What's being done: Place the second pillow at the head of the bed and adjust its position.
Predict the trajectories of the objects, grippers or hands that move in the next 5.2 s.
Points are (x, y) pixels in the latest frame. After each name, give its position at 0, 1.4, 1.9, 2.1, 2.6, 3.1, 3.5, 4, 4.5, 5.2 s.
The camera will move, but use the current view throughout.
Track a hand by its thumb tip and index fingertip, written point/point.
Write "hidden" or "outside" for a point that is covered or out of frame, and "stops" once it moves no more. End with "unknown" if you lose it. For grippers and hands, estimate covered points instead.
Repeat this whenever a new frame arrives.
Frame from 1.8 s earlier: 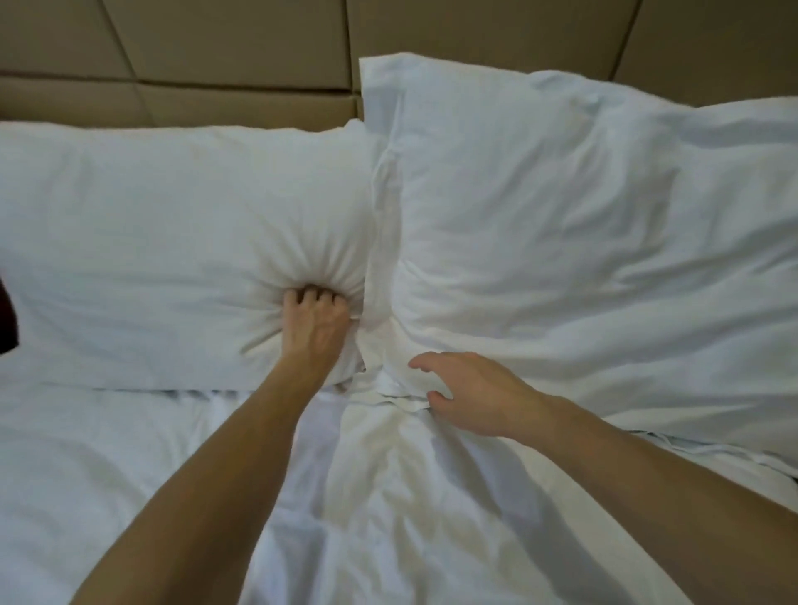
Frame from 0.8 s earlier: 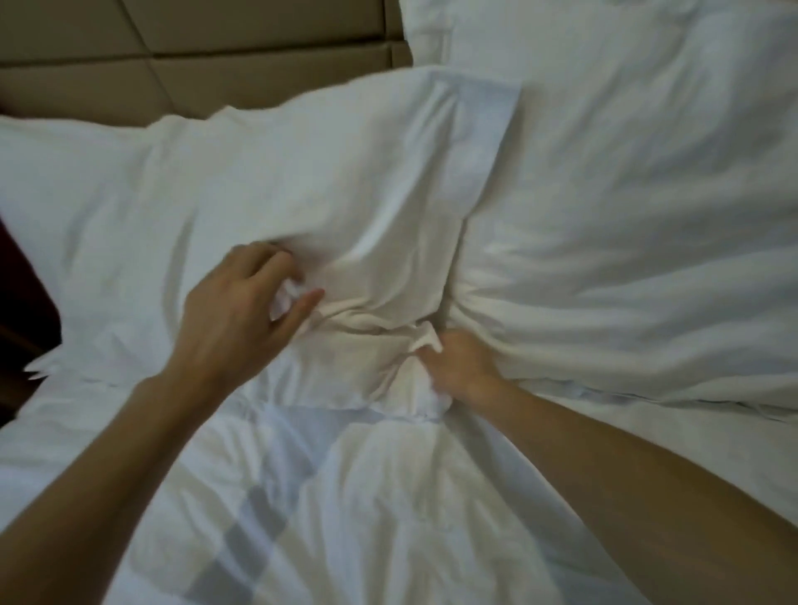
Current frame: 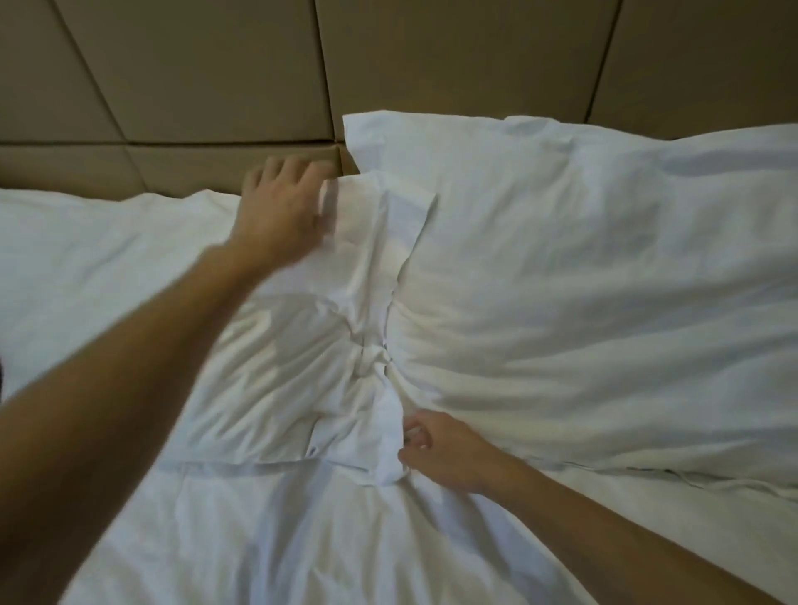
white pillow: (187, 324) (200, 347) (182, 337) (164, 314) (172, 336) (218, 276) stops
white pillow: (611, 293) (611, 293) (611, 293) (611, 293) (611, 293) (611, 293) (611, 293) (696, 319) (652, 332) (649, 319)
left hand: (325, 203)/(323, 182) (175, 282)/(170, 217) (74, 228)/(80, 198) unknown
right hand: (408, 454)/(401, 445) (293, 260)/(328, 212) (294, 193)/(309, 189) (274, 169)/(293, 171) (332, 229)/(314, 214) (525, 219)/(479, 185) (750, 282)/(710, 236) outside outside outside

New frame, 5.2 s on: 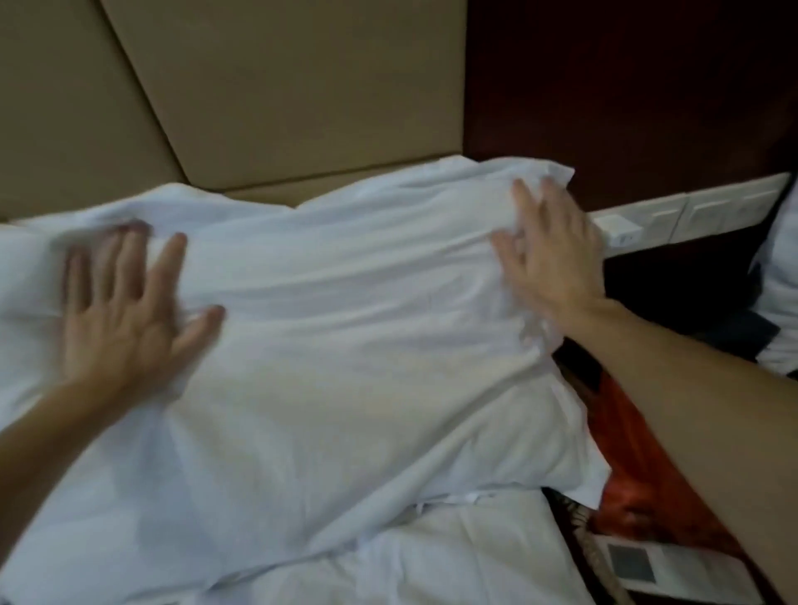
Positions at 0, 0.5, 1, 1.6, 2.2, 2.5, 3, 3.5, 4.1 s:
white pillow: (299, 368) (268, 346) (270, 325) (283, 370) (278, 345) (279, 361) (284, 351) (284, 357) (286, 344)
left hand: (214, 311)/(171, 242) (354, 449)/(378, 396) (470, 418)/(488, 384) (411, 266)/(374, 230) (339, 251)/(291, 184) (69, 317)/(58, 241) outside (72, 296)/(85, 239) (154, 463)/(152, 405)
right hand: (499, 238)/(524, 190) (445, 452)/(411, 414) (514, 421)/(550, 386) (547, 450)/(561, 435) (534, 405)/(550, 374) (435, 254)/(427, 158) (404, 169)/(391, 174) (337, 264)/(312, 216) (349, 456)/(320, 422)

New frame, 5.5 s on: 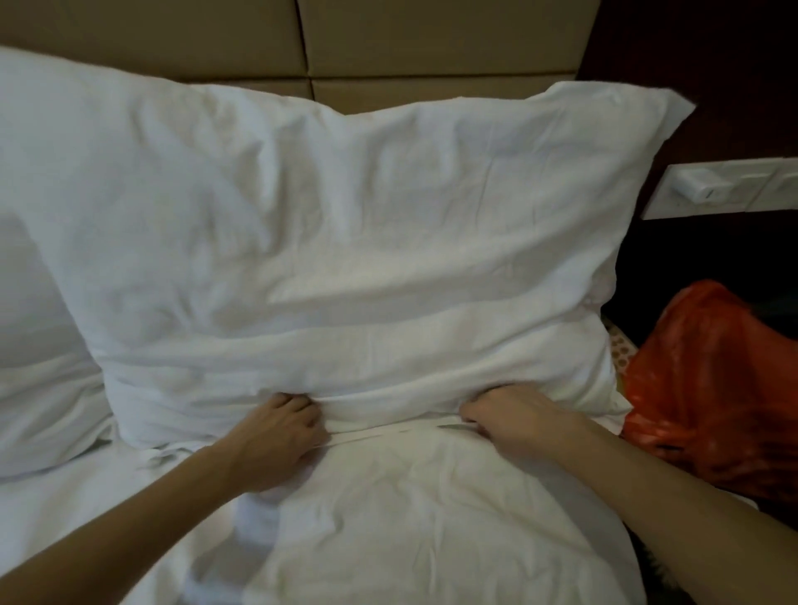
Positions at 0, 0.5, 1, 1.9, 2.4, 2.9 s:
white pillow: (355, 262) (354, 262) (350, 283) (331, 267) stops
left hand: (313, 450)/(306, 449) (278, 374)/(301, 327) (270, 214)/(267, 141) (538, 217)/(492, 153) (657, 255)/(621, 183) (581, 183)/(593, 129)
right hand: (482, 425)/(482, 425) (582, 404)/(562, 363) (371, 215)/(346, 160) (787, 271)/(764, 202) outside/(790, 257) (685, 207)/(666, 178)

